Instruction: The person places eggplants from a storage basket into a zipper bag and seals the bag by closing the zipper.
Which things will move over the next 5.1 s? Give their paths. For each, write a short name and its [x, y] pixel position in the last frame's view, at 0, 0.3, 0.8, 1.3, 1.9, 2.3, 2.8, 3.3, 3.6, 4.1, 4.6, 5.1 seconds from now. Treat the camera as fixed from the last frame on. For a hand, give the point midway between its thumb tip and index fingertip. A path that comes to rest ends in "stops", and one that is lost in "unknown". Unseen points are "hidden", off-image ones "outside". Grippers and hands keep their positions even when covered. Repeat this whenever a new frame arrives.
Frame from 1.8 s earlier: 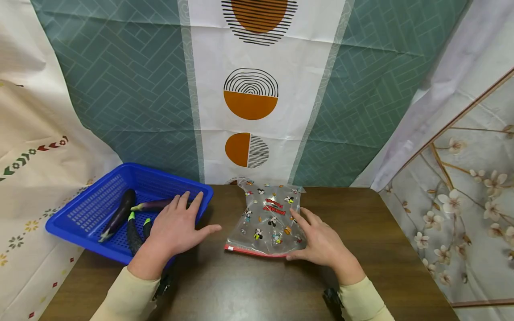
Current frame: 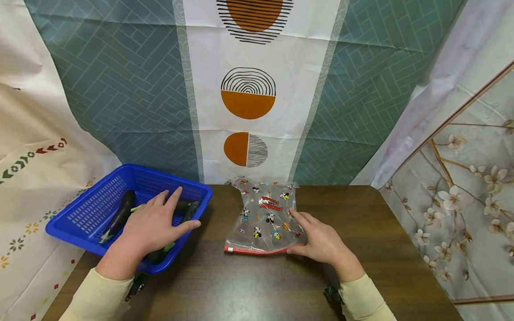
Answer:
left hand: [186, 205] [186, 203] [182, 197] [176, 195] [175, 201] [170, 202] [169, 207] [168, 207] [168, 207] [165, 208] [164, 208] [165, 204]

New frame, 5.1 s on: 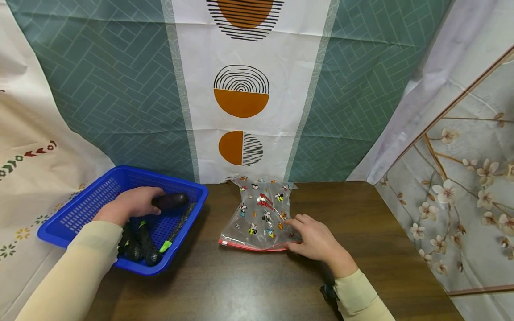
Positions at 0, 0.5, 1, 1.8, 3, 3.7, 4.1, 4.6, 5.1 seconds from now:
smooth purple eggplant: [162, 202] [164, 198] [167, 196] [170, 193] [183, 191] [196, 191] [207, 192] [217, 197] [231, 208]
left hand: [160, 205] [165, 200] [168, 197] [173, 194] [186, 193] [196, 193] [204, 197] [214, 202] [228, 214]

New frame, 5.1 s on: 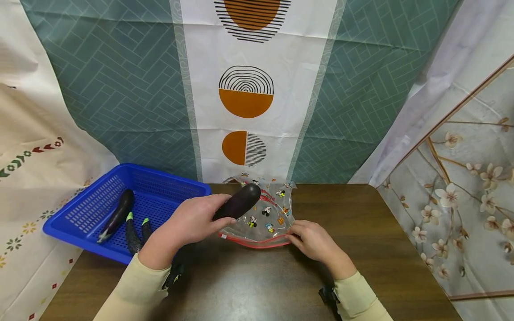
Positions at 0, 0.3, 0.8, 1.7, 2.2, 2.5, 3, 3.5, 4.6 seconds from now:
smooth purple eggplant: [234, 207] [240, 215] [248, 231] [251, 247] [251, 251] [249, 251] [247, 250] [244, 247] [240, 238]
left hand: [230, 213] [237, 220] [243, 237] [246, 255] [248, 257] [248, 259] [246, 259] [239, 257] [232, 248]

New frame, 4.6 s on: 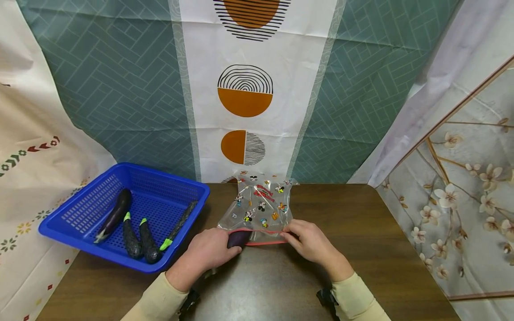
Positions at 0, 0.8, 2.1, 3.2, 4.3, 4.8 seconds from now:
smooth purple eggplant: [239, 238] [239, 236] [239, 234] [241, 229] [245, 225] [248, 222]
left hand: [231, 249] [231, 249] [228, 251] [230, 251] [238, 248] [242, 247]

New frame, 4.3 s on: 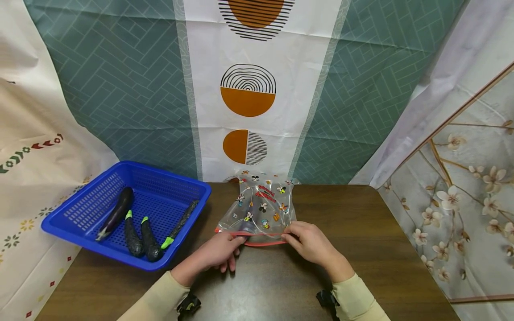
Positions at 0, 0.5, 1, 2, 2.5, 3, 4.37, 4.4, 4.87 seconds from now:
smooth purple eggplant: [247, 225] [249, 222] [253, 219] [257, 216] stops
left hand: [240, 247] [243, 246] [246, 250] [250, 241] [250, 244] [247, 236] [212, 195] [211, 194] [199, 186]

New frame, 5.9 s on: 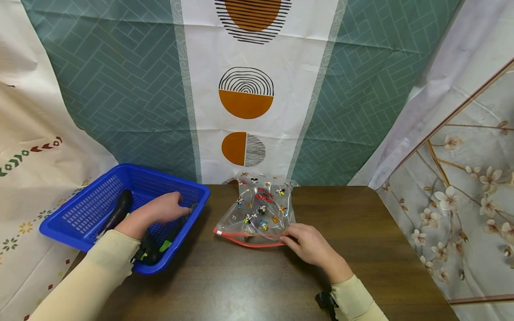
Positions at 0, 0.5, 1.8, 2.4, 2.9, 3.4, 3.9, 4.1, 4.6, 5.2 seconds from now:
black eggplant with bright green stem: [179, 226] [179, 226] [178, 227] [178, 228] [179, 225] [178, 218] [180, 210] [181, 208] [182, 199] [191, 197]
left hand: [183, 208] [182, 216] [176, 230] [176, 229] [177, 228] [180, 215] [181, 209] [183, 207] [182, 196] [190, 193]

